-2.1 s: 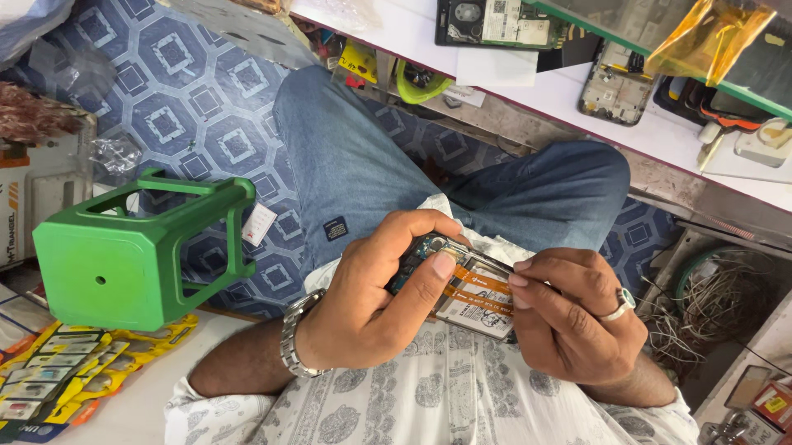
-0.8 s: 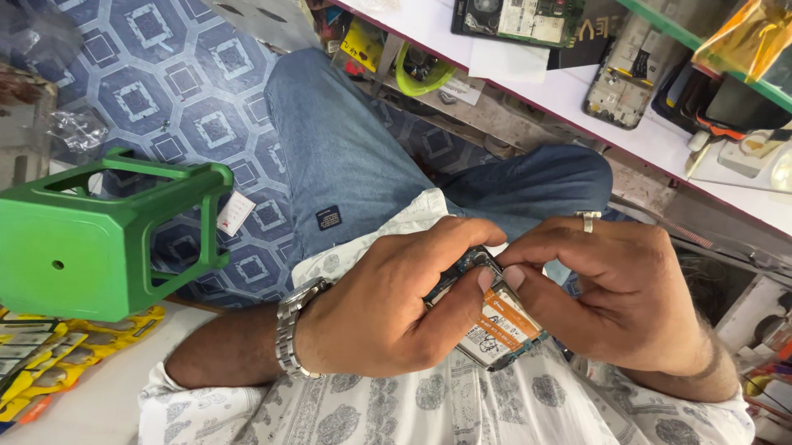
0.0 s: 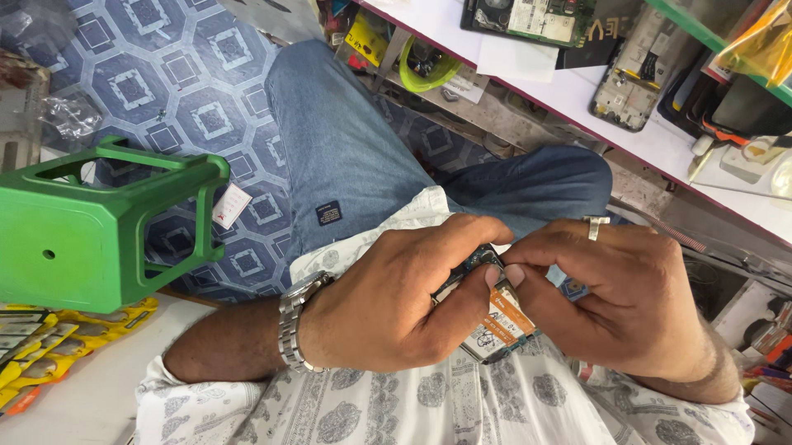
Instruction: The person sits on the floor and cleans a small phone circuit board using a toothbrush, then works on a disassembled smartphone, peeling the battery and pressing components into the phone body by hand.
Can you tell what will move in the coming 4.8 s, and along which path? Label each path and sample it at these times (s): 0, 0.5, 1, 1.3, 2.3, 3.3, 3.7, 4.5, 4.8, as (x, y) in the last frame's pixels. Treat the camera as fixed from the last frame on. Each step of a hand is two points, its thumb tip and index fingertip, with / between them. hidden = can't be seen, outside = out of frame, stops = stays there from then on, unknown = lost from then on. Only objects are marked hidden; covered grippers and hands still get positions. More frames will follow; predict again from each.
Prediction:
disassembled smartphone with orange flex cables: (480, 307) (478, 293) (477, 285) (479, 283) (496, 315) (489, 327) (490, 325) (487, 319) (488, 319)
left hand: (488, 285)/(503, 238) (482, 270)/(494, 223) (478, 262)/(489, 215) (475, 258)/(484, 208) (489, 288)/(506, 242) (492, 298)/(510, 258) (494, 294)/(513, 256) stops
right hand: (523, 274)/(519, 261) (528, 281)/(527, 258) (532, 287)/(526, 269) (533, 290)/(533, 275) (568, 299)/(559, 276) (530, 299)/(527, 285) (529, 290)/(527, 279) (524, 279)/(522, 271) (522, 280)/(523, 272)

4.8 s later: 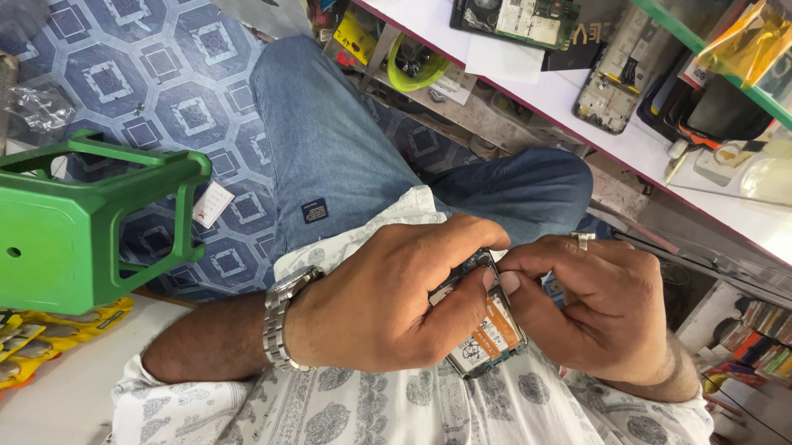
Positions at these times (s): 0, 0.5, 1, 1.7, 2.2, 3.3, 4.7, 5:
disassembled smartphone with orange flex cables: (475, 315) (474, 311) (473, 312) (471, 306) (461, 261) (516, 244) (530, 258) (524, 272)
left hand: (482, 285)/(498, 249) (482, 283)/(495, 247) (480, 284)/(494, 250) (478, 273)/(492, 241) (436, 226)/(444, 194) (467, 260)/(489, 210) (479, 260)/(496, 202) (482, 258)/(503, 190)
right hand: (509, 277)/(509, 269) (508, 273)/(509, 265) (508, 272)/(507, 264) (508, 267)/(505, 261) (517, 291)/(499, 247) (531, 248)/(525, 209) (527, 272)/(527, 232) (519, 292)/(519, 251)

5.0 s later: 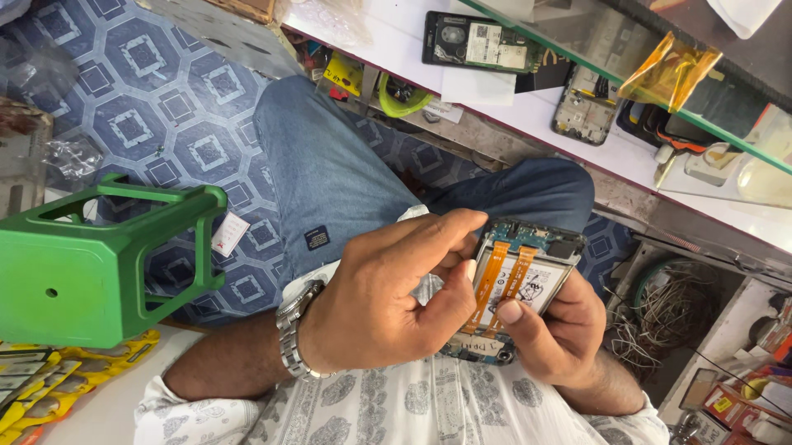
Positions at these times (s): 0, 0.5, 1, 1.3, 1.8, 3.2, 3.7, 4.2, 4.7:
disassembled smartphone with orange flex cables: (512, 288) (506, 295) (506, 299) (505, 300) (502, 300) (509, 292) (522, 271) stops
left hand: (464, 279)/(477, 214) (464, 270)/(477, 220) (464, 265)/(480, 229) (466, 260)/(480, 237) (459, 266)/(476, 241) (450, 279)/(471, 228) (448, 305)/(463, 239) (446, 301)/(461, 243) (449, 293)/(460, 239)
right hand: (515, 306)/(512, 266) (510, 316)/(508, 278) (508, 320)/(503, 287) (502, 321)/(502, 291) (495, 323)/(497, 291) (514, 312)/(508, 272) (519, 294)/(526, 250) stops

